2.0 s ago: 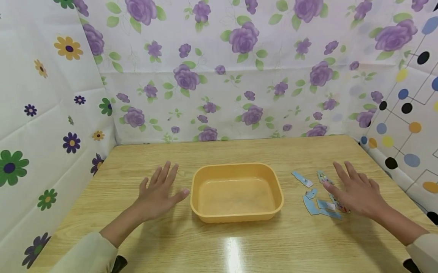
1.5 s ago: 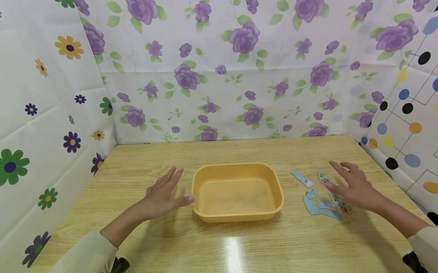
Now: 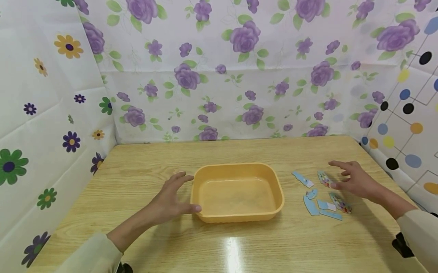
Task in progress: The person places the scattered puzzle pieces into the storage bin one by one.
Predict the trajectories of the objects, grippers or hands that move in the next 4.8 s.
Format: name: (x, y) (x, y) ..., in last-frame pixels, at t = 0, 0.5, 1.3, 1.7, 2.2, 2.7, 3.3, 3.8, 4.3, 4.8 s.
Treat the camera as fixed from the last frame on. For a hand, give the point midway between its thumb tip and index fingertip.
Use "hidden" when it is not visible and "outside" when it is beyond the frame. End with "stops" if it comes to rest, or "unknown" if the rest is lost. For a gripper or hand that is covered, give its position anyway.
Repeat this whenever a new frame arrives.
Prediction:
light blue puzzle piece with colorful pattern: (326, 179) (326, 179) (326, 179) (326, 179) (326, 180) (326, 179) (325, 176) (319, 170) (313, 166) (308, 162)
right hand: (324, 172) (321, 173) (319, 175) (318, 176) (318, 178) (319, 177) (317, 174) (312, 169) (307, 163) (303, 160)

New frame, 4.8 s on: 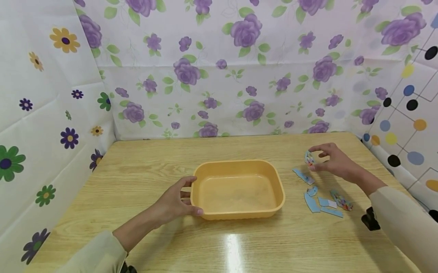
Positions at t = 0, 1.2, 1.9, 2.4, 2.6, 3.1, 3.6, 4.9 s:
light blue puzzle piece with colorful pattern: (309, 159) (289, 150) (275, 151) (263, 152) (257, 151) (246, 154) (234, 156) (213, 177)
right hand: (304, 157) (284, 148) (270, 150) (259, 151) (253, 150) (243, 153) (230, 156) (210, 176)

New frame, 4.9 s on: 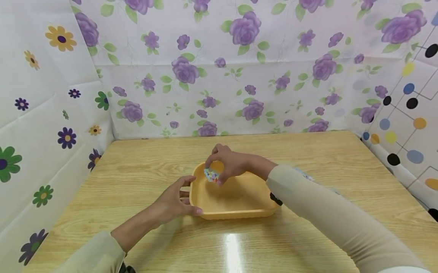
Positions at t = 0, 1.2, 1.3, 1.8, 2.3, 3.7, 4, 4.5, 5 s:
light blue puzzle piece with colorful pattern: (212, 177) (217, 195) stops
right hand: (209, 176) (215, 171) (217, 170) (225, 167) (231, 163) (259, 158) (266, 158) (282, 158) (296, 161)

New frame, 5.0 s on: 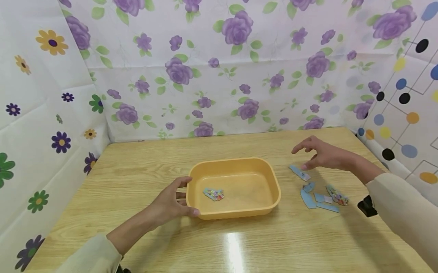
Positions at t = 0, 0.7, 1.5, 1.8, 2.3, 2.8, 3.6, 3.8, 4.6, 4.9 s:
light blue puzzle piece with colorful pattern: (337, 196) (337, 196) (337, 196) (337, 196) (337, 196) (337, 196) (338, 196) (338, 195) (339, 184) (333, 178)
right hand: (292, 159) (309, 164) (326, 178) (327, 181) (327, 188) (330, 193) (329, 194) (330, 191) (331, 179) (326, 174)

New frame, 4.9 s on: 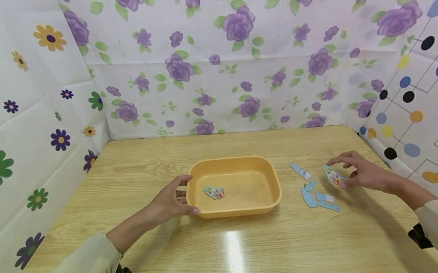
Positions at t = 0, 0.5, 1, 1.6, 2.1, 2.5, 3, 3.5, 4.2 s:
light blue puzzle piece with colorful pattern: (335, 177) (325, 172) (314, 164) (304, 156) (293, 152) (287, 152) (272, 150) (257, 152) (244, 163)
right hand: (327, 173) (318, 168) (308, 162) (298, 153) (288, 149) (281, 149) (267, 147) (253, 150) (240, 161)

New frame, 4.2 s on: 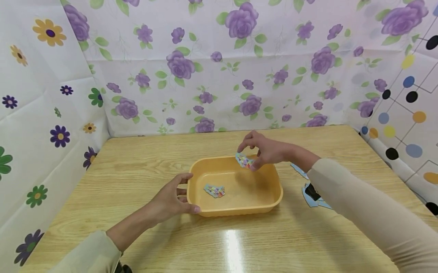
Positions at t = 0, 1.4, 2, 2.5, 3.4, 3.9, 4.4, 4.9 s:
light blue puzzle piece with colorful pattern: (245, 162) (229, 177) (232, 181) stops
right hand: (240, 160) (224, 175) (229, 173) (233, 172) (251, 164) (263, 163) (271, 162) (277, 161)

